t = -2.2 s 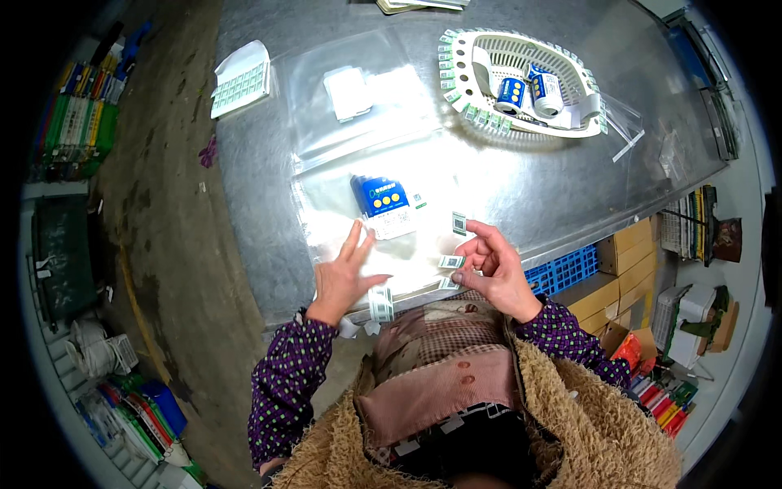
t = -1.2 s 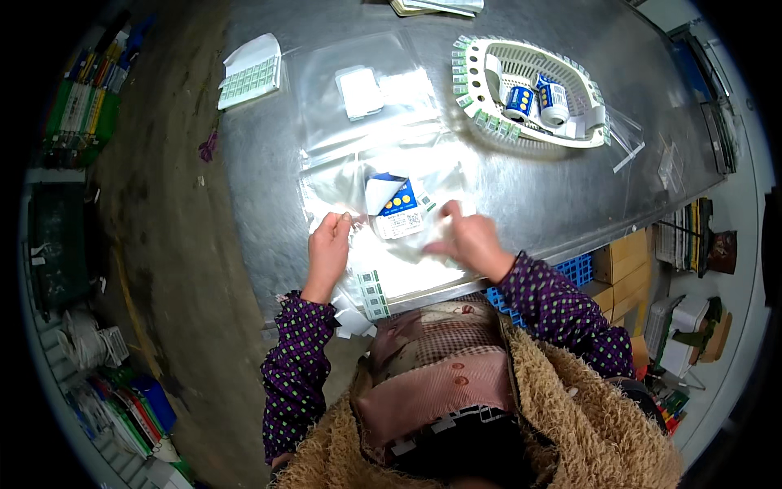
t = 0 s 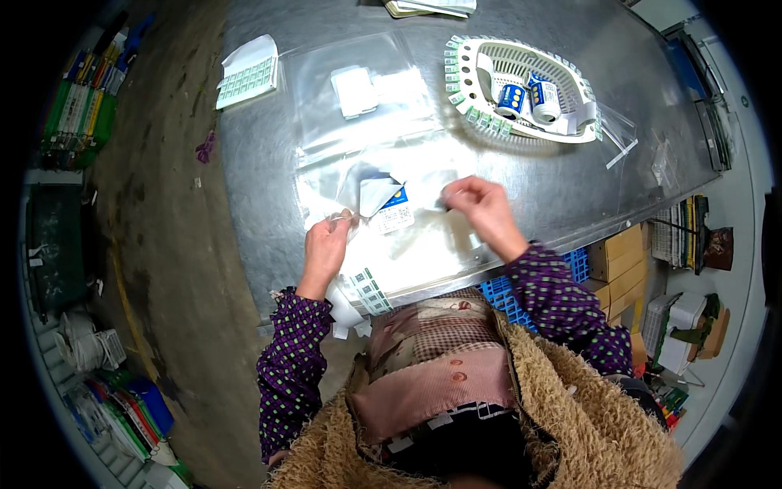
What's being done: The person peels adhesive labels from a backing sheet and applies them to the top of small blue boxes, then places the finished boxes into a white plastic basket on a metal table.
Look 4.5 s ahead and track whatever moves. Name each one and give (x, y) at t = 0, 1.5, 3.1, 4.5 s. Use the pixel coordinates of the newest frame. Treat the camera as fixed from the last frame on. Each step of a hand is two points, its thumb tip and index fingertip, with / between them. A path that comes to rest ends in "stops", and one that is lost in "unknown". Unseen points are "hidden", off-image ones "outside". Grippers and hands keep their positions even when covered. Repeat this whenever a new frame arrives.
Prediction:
left hand: (346, 218)/(352, 220) (365, 226)/(354, 220) (395, 275)/(368, 232) (389, 265)/(372, 237)
right hand: (447, 187)/(447, 189) (415, 218)/(423, 219) (497, 140)/(496, 142) (380, 176)/(363, 153)

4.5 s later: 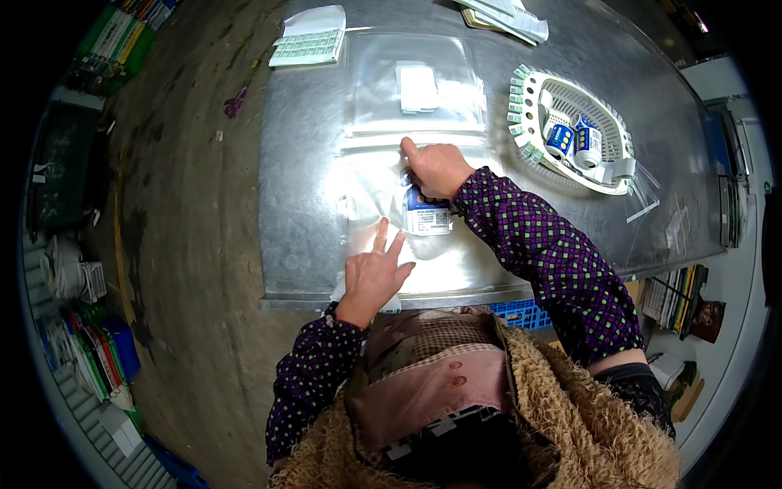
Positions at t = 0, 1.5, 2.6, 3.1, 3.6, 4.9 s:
left hand: (411, 267)/(399, 235) (405, 276)/(394, 260) (405, 275)/(395, 261) (408, 273)/(399, 262) (408, 277)/(400, 264) (415, 284)/(409, 268)
right hand: (422, 177)/(411, 150) (434, 178)/(443, 171) (528, 154)/(520, 158) (521, 155)/(526, 150) (431, 177)/(428, 159) (432, 233)/(434, 218)

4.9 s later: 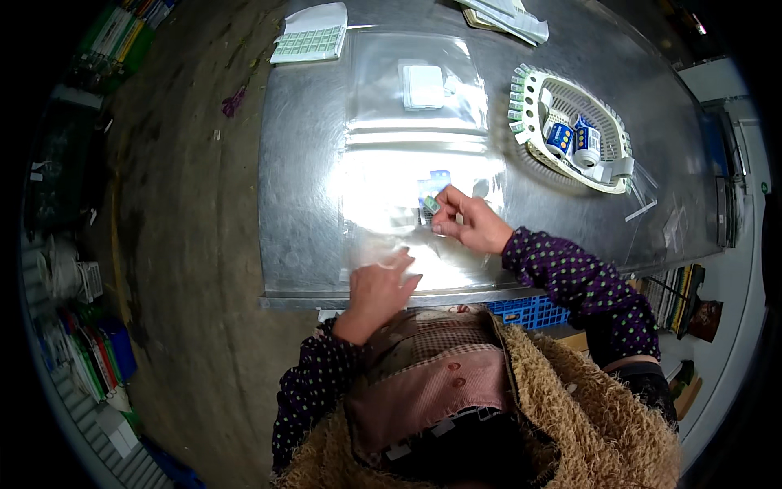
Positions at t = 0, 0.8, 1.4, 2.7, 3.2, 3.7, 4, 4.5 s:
left hand: (417, 278)/(411, 263) (410, 271)/(404, 262) (426, 293)/(426, 284) (409, 269)/(403, 268) (405, 264)/(394, 261) (410, 262)/(400, 258) stops
right hand: (434, 228)/(436, 213) (425, 173)/(427, 172) (426, 245)/(430, 234) (442, 235)/(443, 233) (486, 186)/(491, 196) (482, 155)/(479, 162) (420, 171)/(424, 171) (445, 157)/(457, 140)

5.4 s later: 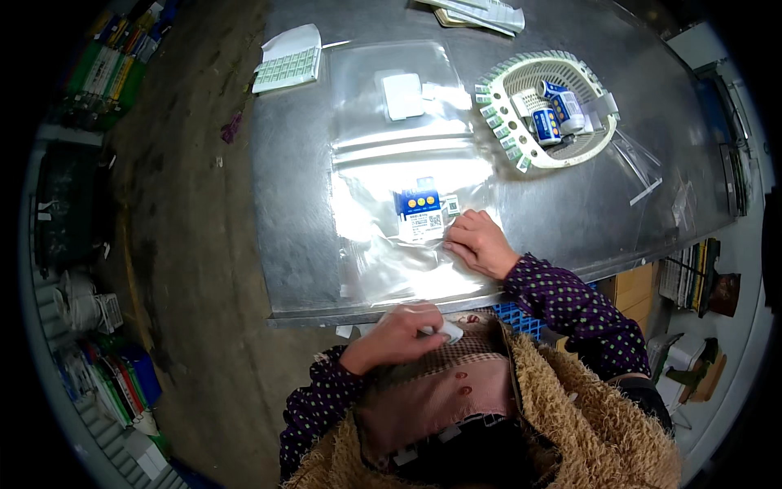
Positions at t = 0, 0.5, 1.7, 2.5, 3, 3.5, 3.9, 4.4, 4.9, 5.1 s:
backing strip of green labels: (445, 330) (408, 281) (413, 295) (416, 296) (415, 289) (416, 289) (435, 288) (429, 291) stops
clear plastic bag with blue label: (418, 226) (418, 226) (418, 226) (419, 224) (410, 101) (405, 93) stops
left hand: (441, 343)/(432, 336) (399, 242)/(403, 252) (421, 271)/(412, 267) (420, 271)/(413, 271) (410, 257)/(405, 267) (418, 264)/(417, 265) (430, 271)/(424, 270) (424, 273)/(419, 271) stops
right hand: (448, 249)/(453, 243) (417, 250)/(409, 233) (453, 195)/(461, 207) (436, 213)/(441, 196) (433, 72)/(430, 70) (431, 263)/(427, 257) (457, 211)/(454, 219) (491, 180)/(492, 191) (509, 152)/(509, 161) (500, 142)/(509, 150)

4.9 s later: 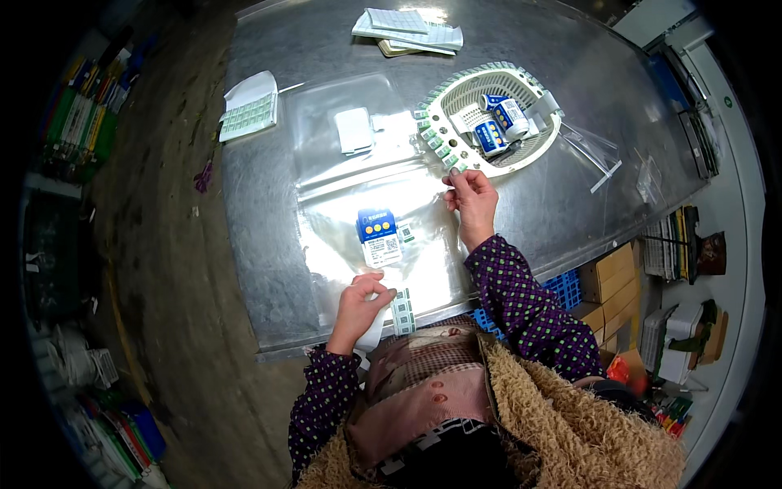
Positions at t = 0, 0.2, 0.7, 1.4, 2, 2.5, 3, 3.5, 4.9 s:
backing strip of green labels: (398, 312) (399, 312) (398, 313) (401, 313) (401, 313) (395, 320) (416, 338) (423, 335) (397, 319)
left hand: (393, 295)/(388, 295) (392, 296)/(388, 296) (393, 297)/(388, 296) (396, 296)/(391, 298) (398, 293)/(393, 296) (392, 326)/(389, 325) (414, 346)/(406, 345) (417, 342)/(409, 341) (391, 300)/(386, 305)
right hand: (454, 169)/(456, 177) (445, 160)/(455, 167) (449, 160)/(463, 164) (372, 207)/(360, 191) (371, 215)/(378, 182) (416, 278)/(414, 254) (401, 278)/(404, 255) (398, 264)/(394, 250) (374, 216)/(381, 216)

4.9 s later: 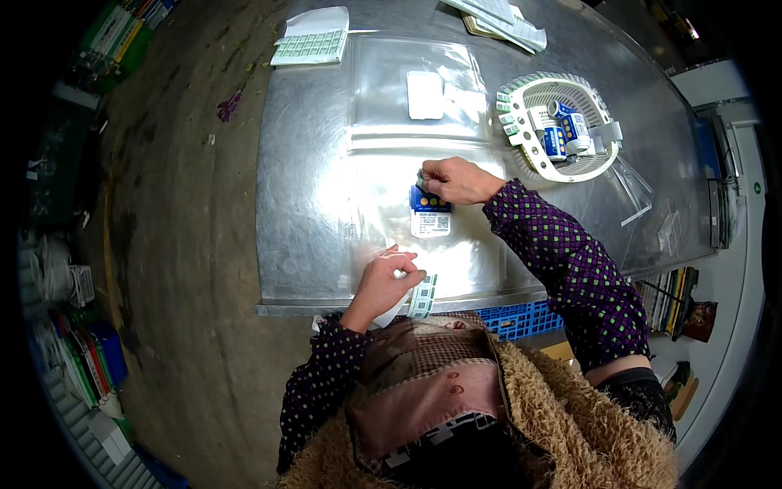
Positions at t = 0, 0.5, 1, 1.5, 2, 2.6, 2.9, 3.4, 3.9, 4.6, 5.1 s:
backing strip of green labels: (420, 296) (421, 297) (414, 282) (415, 293) (447, 329) (411, 279) (417, 292) stops
left hand: (420, 275)/(413, 278) (422, 274)/(414, 277) (408, 253)/(408, 256) (422, 276)/(416, 270) (436, 317)/(429, 312) (409, 251)/(409, 250) (424, 264)/(417, 266) (421, 271)/(414, 268) (420, 273)/(413, 268) (426, 273)/(419, 268) (427, 272)/(418, 268)
right hand: (426, 185)/(431, 186) (423, 180)/(424, 175) (420, 260)/(417, 244) (456, 209)/(458, 214) (433, 248)/(437, 247) (426, 247)/(422, 238) (449, 245)/(450, 244) (508, 172)/(503, 176) (509, 143)/(503, 146) (426, 180)/(431, 180) (426, 180)/(430, 165)

